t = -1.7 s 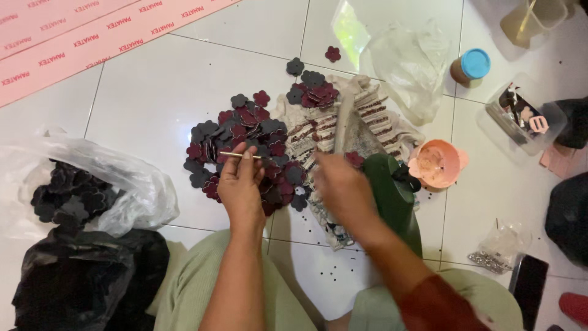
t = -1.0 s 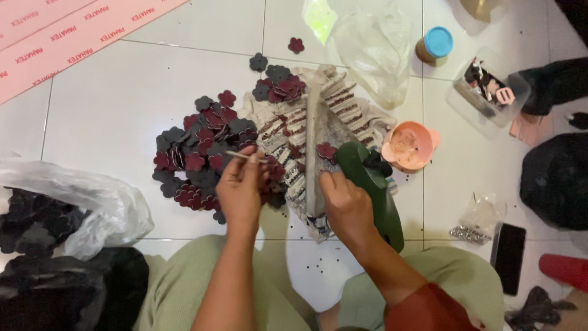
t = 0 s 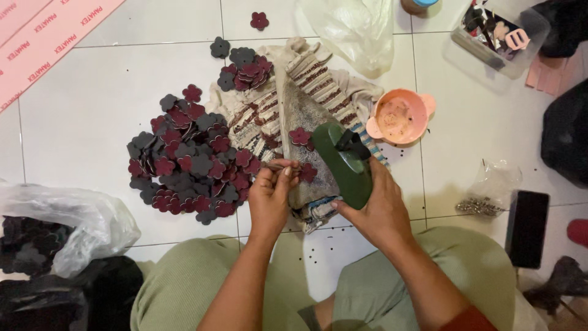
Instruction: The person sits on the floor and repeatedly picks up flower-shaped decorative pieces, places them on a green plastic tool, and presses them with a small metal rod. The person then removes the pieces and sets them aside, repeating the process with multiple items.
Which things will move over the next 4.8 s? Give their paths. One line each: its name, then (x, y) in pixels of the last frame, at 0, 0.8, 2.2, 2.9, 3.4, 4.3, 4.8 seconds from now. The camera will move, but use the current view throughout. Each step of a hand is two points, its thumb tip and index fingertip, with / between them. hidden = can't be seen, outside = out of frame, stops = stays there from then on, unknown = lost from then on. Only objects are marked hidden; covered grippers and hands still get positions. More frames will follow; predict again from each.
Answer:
green plastic shoe last: (343, 164) (344, 165) (408, 161) (509, 190) (385, 174) (340, 180) (337, 156)
small metal punch rod: (283, 166) (312, 168) (312, 165) (310, 164) (311, 167) stops
left hand: (287, 171)/(290, 166) (308, 176)/(311, 165) (301, 182)/(311, 163) (300, 182)/(308, 164) stops
right hand: (336, 204)/(377, 156) (335, 212)/(379, 157) (384, 232)/(417, 173) (372, 258)/(415, 181) (370, 251)/(393, 183) (349, 232)/(373, 182) (340, 189)/(352, 172)

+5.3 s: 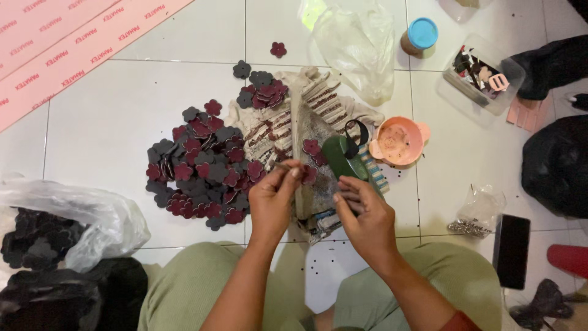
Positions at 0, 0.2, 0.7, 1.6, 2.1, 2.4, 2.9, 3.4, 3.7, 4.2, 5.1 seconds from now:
green plastic shoe last: (345, 162) (345, 162) (345, 162) (345, 162) (345, 162) (345, 162) (350, 180) (350, 179) (349, 174) (495, 247) (359, 199)
small metal punch rod: (288, 167) (304, 176) (248, 160) (191, 158) (253, 158) (287, 173) (292, 172) (297, 171) (325, 174) (325, 172) hidden
maroon flower cutout: (309, 174) (322, 180) (322, 186) (320, 157) (320, 157) (320, 157) (320, 157) (320, 157) (320, 157) hidden hidden
maroon flower cutout: hidden hidden hidden hidden (300, 189) (319, 167) stops
left hand: (295, 172)/(301, 170) (308, 182)/(312, 176) (256, 161)/(256, 152) (190, 155)/(195, 144) (258, 158)/(262, 151) (291, 173)/(295, 165) (300, 176)/(302, 167) (305, 177)/(307, 170) (314, 185)/(322, 171) (311, 187)/(320, 170) (310, 187)/(320, 174)
right hand: (338, 198)/(344, 178) (328, 193)/(338, 171) (333, 189)/(339, 175) (251, 177)/(248, 159) (311, 196)/(307, 176) (329, 184)/(333, 162) (351, 203)/(378, 170) (350, 202)/(380, 168) (344, 220)/(377, 172) (393, 252)/(427, 209) (365, 252)/(393, 209)

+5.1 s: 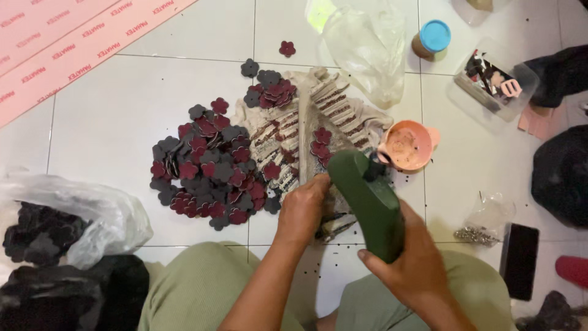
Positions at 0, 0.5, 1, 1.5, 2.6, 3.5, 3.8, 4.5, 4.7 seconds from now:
green plastic shoe last: (367, 204) (357, 199) (368, 191) (367, 221) stops
small metal punch rod: hidden hidden (312, 173) (320, 186) (227, 151) (228, 150) (226, 149) (198, 148) (187, 148)
maroon flower cutout: (322, 136) (322, 136) (322, 136) (322, 136) (325, 136) (322, 150) stops
maroon flower cutout: (326, 160) (326, 160) (326, 160) (326, 160) (326, 160) (309, 155) (306, 157) (300, 156) (292, 151)
left hand: (316, 190)/(327, 177) (319, 191)/(324, 183) (320, 178)/(321, 173) (327, 188)/(328, 179) (241, 147)/(240, 142) (241, 146)/(240, 142) (238, 146)/(238, 142) (208, 142)/(208, 137) (190, 142)/(196, 136)
right hand: (372, 259)/(401, 215) (362, 254)/(394, 210) (362, 216)/(405, 181) (342, 189)/(350, 178) (331, 145)/(323, 130) (325, 161)/(320, 134) (326, 167)/(328, 149) (324, 163)/(326, 146) (320, 157)/(324, 141)

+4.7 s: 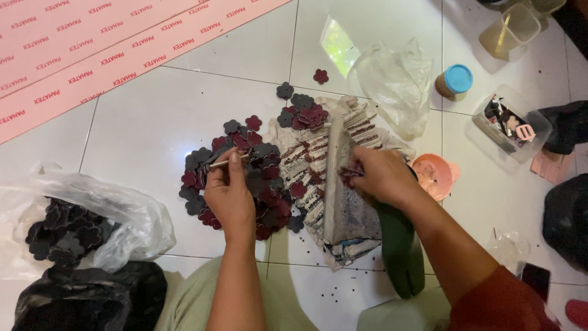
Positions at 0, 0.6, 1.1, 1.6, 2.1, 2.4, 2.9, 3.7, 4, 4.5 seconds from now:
green plastic shoe last: (401, 248) (401, 248) (401, 248) (401, 248) (394, 213) (395, 210) (394, 210) (413, 205) (535, 272) (452, 199)
small metal punch rod: (229, 161) (234, 162) (277, 166) (322, 180) (324, 182) (327, 182) (329, 183) (359, 180) stops
maroon flower cutout: (297, 188) (321, 186) (343, 184) (349, 185) stops
left hand: (234, 156)/(238, 151) (234, 159)/(234, 147) (287, 168)/(285, 155) (330, 183)/(332, 175) (333, 185)/(334, 179) (335, 185)/(336, 179) (339, 185)/(339, 178) (353, 196)/(359, 184) (347, 191)/(355, 180) (346, 193)/(356, 179)
right hand: (351, 182)/(355, 166) (305, 193)/(293, 184) (348, 185)/(347, 184) (401, 216)/(430, 191) (381, 235)/(414, 206) (382, 235)/(415, 206) (382, 235)/(415, 206) (406, 253)/(439, 204) (403, 261)/(427, 211) (422, 259)/(462, 201)

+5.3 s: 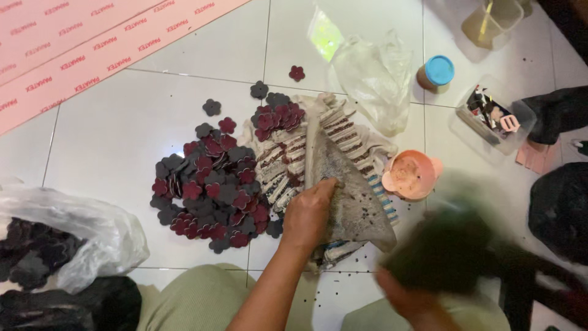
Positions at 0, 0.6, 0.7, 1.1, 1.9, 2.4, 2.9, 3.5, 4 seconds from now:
green plastic shoe last: (450, 244) (361, 218) (359, 217) (364, 218) (364, 202) (368, 205) (370, 215) stops
small metal punch rod: (334, 182) (328, 181) (325, 179) (324, 179) (322, 178) (234, 189) (186, 199) (187, 198) (211, 195)
left hand: (323, 195)/(331, 182) (330, 185)/(328, 182) (326, 184)/(326, 180) (297, 174)/(296, 168) (322, 182)/(313, 178) (239, 189)/(241, 182) (188, 199)/(188, 190) (181, 197)/(184, 189) (205, 192)/(208, 183)
right hand: (367, 258)/(416, 200) (359, 259)/(388, 213) (359, 259)/(386, 213) (359, 258)/(388, 212) (357, 241)/(389, 197) (355, 235)/(402, 190) (318, 189)/(312, 170) (230, 208)/(238, 189) (296, 204)/(298, 195)

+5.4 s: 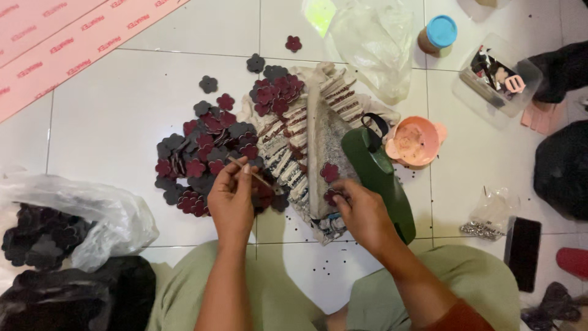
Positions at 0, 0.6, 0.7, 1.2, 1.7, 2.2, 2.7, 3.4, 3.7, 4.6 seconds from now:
green plastic shoe last: (377, 179) (368, 168) (367, 168) (368, 166) (368, 168) (404, 168) (370, 193) (365, 188) (515, 187) (366, 196)
small metal punch rod: (250, 172) (299, 165) (302, 167) (310, 167) (323, 169) (337, 168) (338, 168) (339, 167) (339, 167) (306, 161)
left hand: (246, 169)/(245, 161) (309, 169)/(306, 165) (309, 168)/(306, 164) (317, 170)/(315, 166) (329, 173)/(328, 166) (334, 176)/(337, 164) (333, 186)/(333, 176) (334, 187)/(334, 179) (329, 183)/(337, 165) (313, 163)/(313, 157)
right hand: (338, 197)/(338, 183) (366, 195)/(398, 162) (365, 196)/(398, 163) (365, 195)/(401, 161) (360, 205)/(401, 161) (395, 222)/(431, 172) (372, 240)/(402, 187) (374, 241)/(398, 188) (403, 248)/(449, 198) (374, 240)/(394, 188)

